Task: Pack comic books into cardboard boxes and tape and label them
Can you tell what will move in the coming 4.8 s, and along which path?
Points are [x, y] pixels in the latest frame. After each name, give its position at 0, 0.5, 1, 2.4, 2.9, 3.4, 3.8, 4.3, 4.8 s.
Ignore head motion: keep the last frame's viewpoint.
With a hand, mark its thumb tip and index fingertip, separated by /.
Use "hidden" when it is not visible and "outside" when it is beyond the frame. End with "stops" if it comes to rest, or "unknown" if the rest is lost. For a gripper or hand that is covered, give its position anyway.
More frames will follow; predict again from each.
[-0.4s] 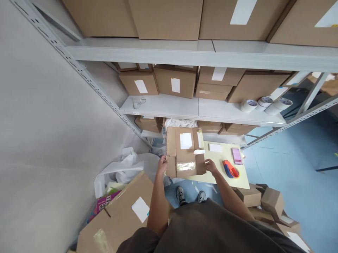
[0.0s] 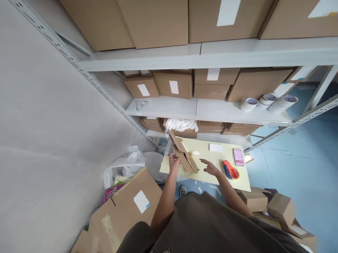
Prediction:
small brown cardboard box: [189, 150] [199, 149] [196, 150] [196, 155] [195, 156] [195, 159] stops
right hand: [203, 171]/[199, 159] [212, 165]/[209, 159] [216, 162]/[212, 158] [210, 162]/[210, 163] unknown

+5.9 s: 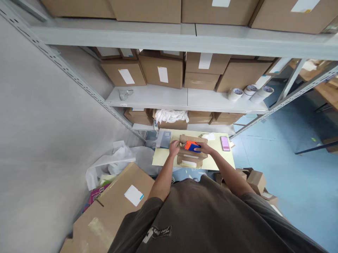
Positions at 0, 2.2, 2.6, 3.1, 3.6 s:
orange and blue tape dispenser: [193, 147] [208, 145] [206, 145] [224, 149] [219, 148]
right hand: [193, 149]/[195, 147] [206, 146]/[212, 148] [204, 145]/[210, 147] [223, 149]/[227, 151] [215, 148]/[220, 148]

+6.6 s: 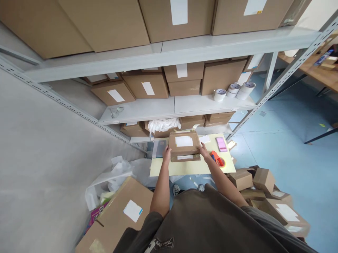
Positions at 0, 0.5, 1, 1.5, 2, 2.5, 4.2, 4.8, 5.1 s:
small brown cardboard box: [184, 145] [186, 151] [187, 148] [188, 151] [188, 148] [187, 151] stops
blue comic book in plastic sleeve: [160, 148] [160, 148] [160, 148] [160, 148] [160, 148] [160, 148] hidden [165, 143] [187, 143]
left hand: [171, 148]/[171, 144] [177, 153]/[175, 149] [181, 157]/[174, 150] [179, 160]/[176, 150] [182, 164]/[181, 159] [179, 161]/[178, 156] unknown

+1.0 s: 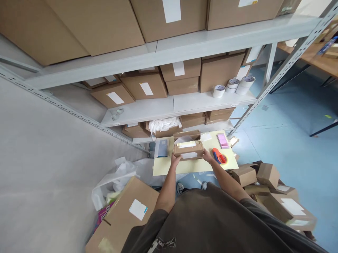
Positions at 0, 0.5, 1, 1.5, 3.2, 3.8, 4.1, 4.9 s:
blue comic book in plastic sleeve: [162, 148] [162, 148] [162, 148] [162, 148] hidden [166, 142] [187, 142] [189, 150]
left hand: [182, 155]/[175, 149] [181, 159]/[178, 149] [183, 163]/[183, 158] [180, 159]/[180, 154] unknown

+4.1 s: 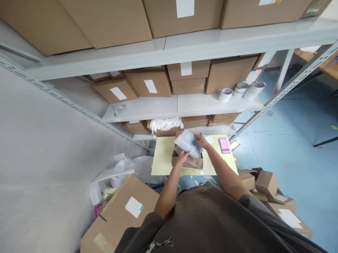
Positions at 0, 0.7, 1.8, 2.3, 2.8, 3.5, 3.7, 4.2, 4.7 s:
small brown cardboard box: [189, 157] [189, 149] [189, 148] [189, 147] [189, 148] [189, 148] [189, 147] [188, 146] [188, 151]
blue comic book in plastic sleeve: [189, 144] [189, 153] hidden hidden hidden hidden hidden hidden hidden
left hand: [190, 151]/[189, 150] [173, 156]/[175, 152] [177, 154]/[176, 151] [176, 156]/[175, 154] [176, 155]/[175, 153] [176, 155]/[174, 150] [176, 154]/[173, 148] [179, 142]/[176, 134] unknown
right hand: [197, 143]/[190, 136] [198, 142]/[194, 135] [201, 154]/[203, 149] [197, 147]/[198, 144] [198, 150]/[199, 147] [199, 155]/[203, 146] [199, 155]/[201, 147] [198, 153]/[199, 149] [199, 152]/[202, 145]

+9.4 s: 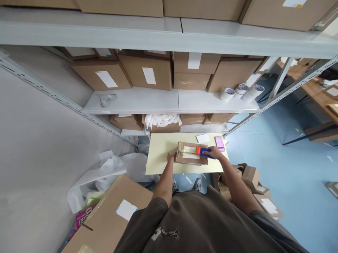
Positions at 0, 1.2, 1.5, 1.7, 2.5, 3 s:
small brown cardboard box: hidden [196, 156] [195, 155] [189, 154] [176, 153] [192, 152]
orange and blue tape dispenser: [204, 152] [221, 154] [232, 159] [219, 156] [182, 147] [213, 151]
right hand: [202, 152]/[208, 154] [218, 153]/[226, 155] [229, 156]/[239, 160] [216, 154]/[224, 158] [180, 147]/[187, 145] [211, 149]/[219, 151]

